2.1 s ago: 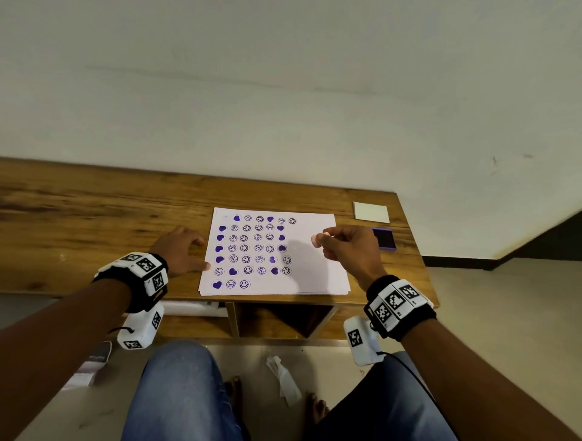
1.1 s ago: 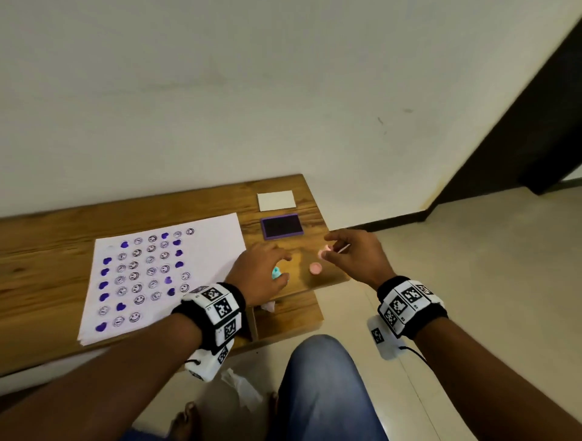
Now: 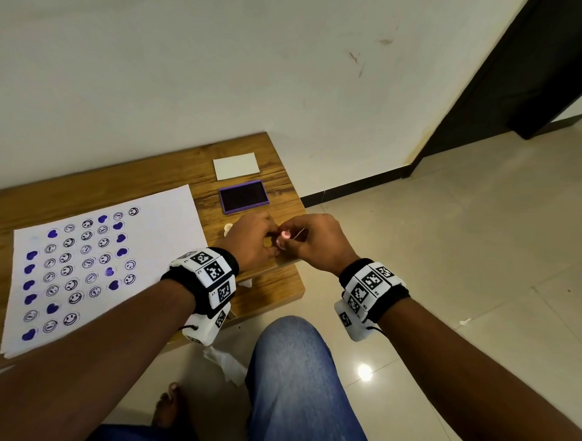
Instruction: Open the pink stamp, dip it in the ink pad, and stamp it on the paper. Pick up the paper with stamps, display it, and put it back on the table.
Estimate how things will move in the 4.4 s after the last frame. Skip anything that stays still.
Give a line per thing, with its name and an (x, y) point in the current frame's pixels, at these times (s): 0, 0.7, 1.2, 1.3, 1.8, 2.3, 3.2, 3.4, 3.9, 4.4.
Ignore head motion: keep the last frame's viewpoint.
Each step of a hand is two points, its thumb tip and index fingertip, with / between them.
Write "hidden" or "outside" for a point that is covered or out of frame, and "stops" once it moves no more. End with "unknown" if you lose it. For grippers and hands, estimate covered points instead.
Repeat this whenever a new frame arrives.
pink stamp: (285, 237) (285, 239) (285, 240) (285, 239) (286, 217) (278, 196) (266, 224) stops
round pink stamp cap: (280, 244) hidden hidden hidden (277, 222) (276, 205) hidden hidden hidden hidden
left hand: (283, 249)/(282, 234) (282, 247)/(277, 235) (275, 244)/(277, 234) (272, 244)/(278, 230) (280, 227)/(277, 205) (276, 207)/(271, 194) (216, 211)/(218, 197) (201, 225)/(203, 214) (51, 259)/(51, 251) (12, 331)/(13, 301)
right hand: (280, 240)/(279, 234) (282, 240)/(278, 237) (284, 240)/(278, 235) (283, 239)/(278, 232) (285, 218)/(289, 204) (273, 213)/(275, 186) (264, 225)/(260, 221) (263, 230)/(260, 218) (177, 205)/(187, 196) (183, 237)/(200, 221)

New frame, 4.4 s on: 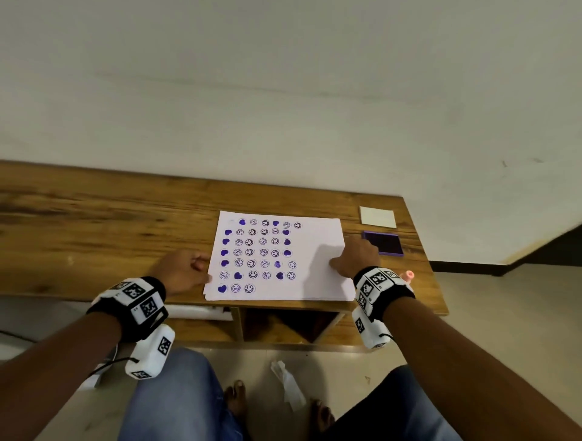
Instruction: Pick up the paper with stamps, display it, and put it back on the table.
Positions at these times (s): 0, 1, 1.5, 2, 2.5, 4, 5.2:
paper with purple heart and smiley prints: (279, 256) (278, 254) (289, 224) (319, 149) (338, 38) (359, 59) (358, 65)
left hand: (210, 281)/(211, 261) (209, 283)/(210, 261) (196, 246)/(202, 240) (205, 150)/(213, 146) (183, 51)/(187, 41) (198, 74)/(200, 62) (187, 75)/(190, 68)
right hand: (335, 259)/(348, 251) (341, 237)/(343, 238) (358, 212)/(354, 213) (416, 170)/(418, 163) (452, 80)/(455, 83) (478, 93)/(481, 96) (484, 104)/(496, 106)

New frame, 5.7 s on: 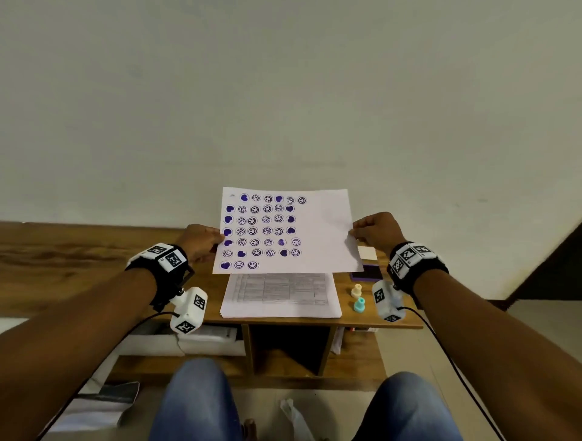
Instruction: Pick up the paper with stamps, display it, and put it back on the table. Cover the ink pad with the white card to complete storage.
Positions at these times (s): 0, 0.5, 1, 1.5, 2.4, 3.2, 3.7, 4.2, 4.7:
paper with purple heart and smiley prints: (286, 231) (276, 276) (280, 282) (279, 285) (285, 284) stops
white card: (366, 253) (366, 253) (366, 253) (366, 253) (366, 253) (366, 253) (354, 252) (354, 257) (371, 259)
left hand: (223, 238)/(226, 240) (225, 277)/(227, 277) (233, 281)/(232, 277) (229, 278)/(229, 280) (280, 262)/(283, 262) (357, 277)/(350, 256) (357, 280)/(353, 261) (356, 280)/(353, 264) (354, 281)/(349, 265)
right hand: (353, 237)/(354, 235) (328, 270)/(329, 267) (332, 276)/(333, 272) (334, 278)/(333, 276) (356, 250)/(359, 254) (370, 242)/(383, 243) (349, 250)/(361, 245) (347, 245)/(358, 245) (357, 250)/(374, 240)

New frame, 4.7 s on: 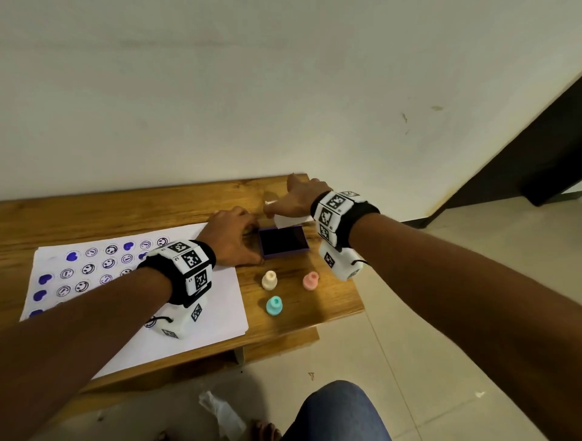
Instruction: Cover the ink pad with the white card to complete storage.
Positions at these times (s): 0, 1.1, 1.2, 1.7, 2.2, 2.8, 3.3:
white card: (289, 217) (283, 242) stops
left hand: (265, 263)/(257, 231) (249, 241)/(246, 213) (249, 228)/(246, 211) (268, 248)/(267, 232) (266, 248)/(269, 234) (274, 248)/(270, 232) (277, 256)/(269, 233)
right hand: (266, 209)/(293, 185) (273, 223)/(298, 214) (290, 228)/(306, 228) (303, 240)/(297, 227) (289, 250)/(286, 216) (291, 257)/(282, 226) (290, 257)/(284, 227)

